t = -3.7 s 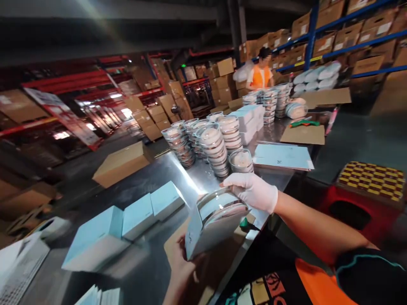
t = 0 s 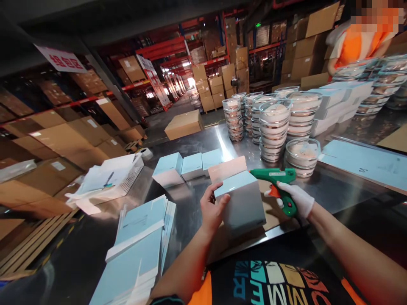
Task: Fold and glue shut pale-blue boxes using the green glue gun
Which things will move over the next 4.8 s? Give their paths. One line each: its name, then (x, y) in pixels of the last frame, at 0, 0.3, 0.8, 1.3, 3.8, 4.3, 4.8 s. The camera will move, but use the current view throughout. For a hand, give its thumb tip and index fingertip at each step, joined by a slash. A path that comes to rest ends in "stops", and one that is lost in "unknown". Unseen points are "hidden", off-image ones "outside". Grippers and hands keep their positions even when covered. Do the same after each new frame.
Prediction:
pale-blue box: (239, 200) (241, 202) (247, 202) (247, 203) (191, 161) stops
pale-blue box: (132, 252) (132, 252) (132, 252) (132, 252) hidden (227, 209) (235, 194)
left hand: (227, 193)/(222, 185) (226, 195)/(222, 185) (234, 203)/(225, 190) (236, 210)/(235, 194) unknown

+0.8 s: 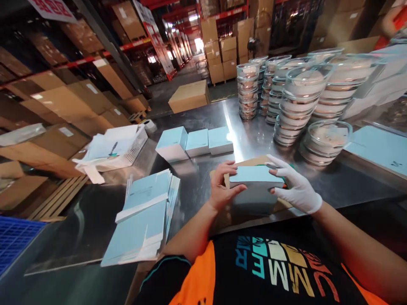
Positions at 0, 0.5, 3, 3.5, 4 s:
pale-blue box: (256, 185) (255, 186) (198, 136) stops
pale-blue box: (139, 218) (139, 218) hidden (234, 190) (248, 177)
left hand: (246, 187)/(235, 172) (247, 194)/(246, 177) unknown
right hand: (269, 188)/(269, 173) (267, 190)/(262, 174) (253, 209)/(255, 206) (287, 180)/(267, 150) (282, 187)/(266, 163)

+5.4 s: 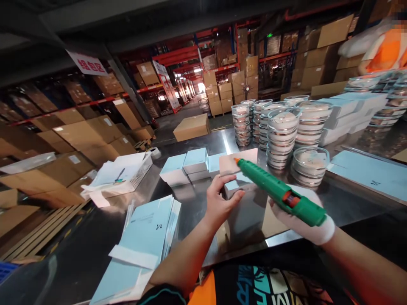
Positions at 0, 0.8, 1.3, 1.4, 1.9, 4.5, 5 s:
green glue gun: (280, 191) (278, 205) (290, 210) stops
pale-blue box: (242, 199) (249, 215) (258, 213) (259, 214) (256, 209) (323, 170) (287, 185)
oval glass dish with lid: (311, 159) (311, 159) (311, 159) (311, 159) (311, 159) hidden (343, 163)
left hand: (243, 189)/(236, 178) (231, 186)/(228, 178) (242, 201)/(236, 186) (244, 202)/(242, 190) (249, 207)/(253, 191) (300, 185)/(303, 187) unknown
right hand: (270, 196)/(271, 197) (273, 184)/(275, 193) (272, 211)/(263, 180) (273, 208)/(264, 183) (273, 201)/(265, 194) (343, 176)/(333, 179) (386, 152)/(371, 160)

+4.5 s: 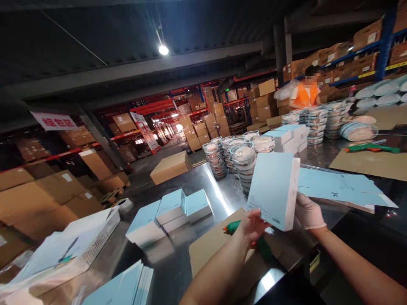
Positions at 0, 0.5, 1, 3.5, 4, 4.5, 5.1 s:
green glue gun: (245, 233) (245, 233) (245, 233) (242, 225) (228, 226) (211, 226) (211, 226)
pale-blue box: (275, 190) (251, 212) (224, 237) (213, 248) (220, 249) (211, 251) (217, 247)
right hand: (289, 191)/(286, 195) (289, 174)/(290, 179) (241, 252)/(236, 210) (243, 218)/(247, 231) (224, 223)/(220, 216) (227, 247)/(219, 240) (229, 257)/(227, 225)

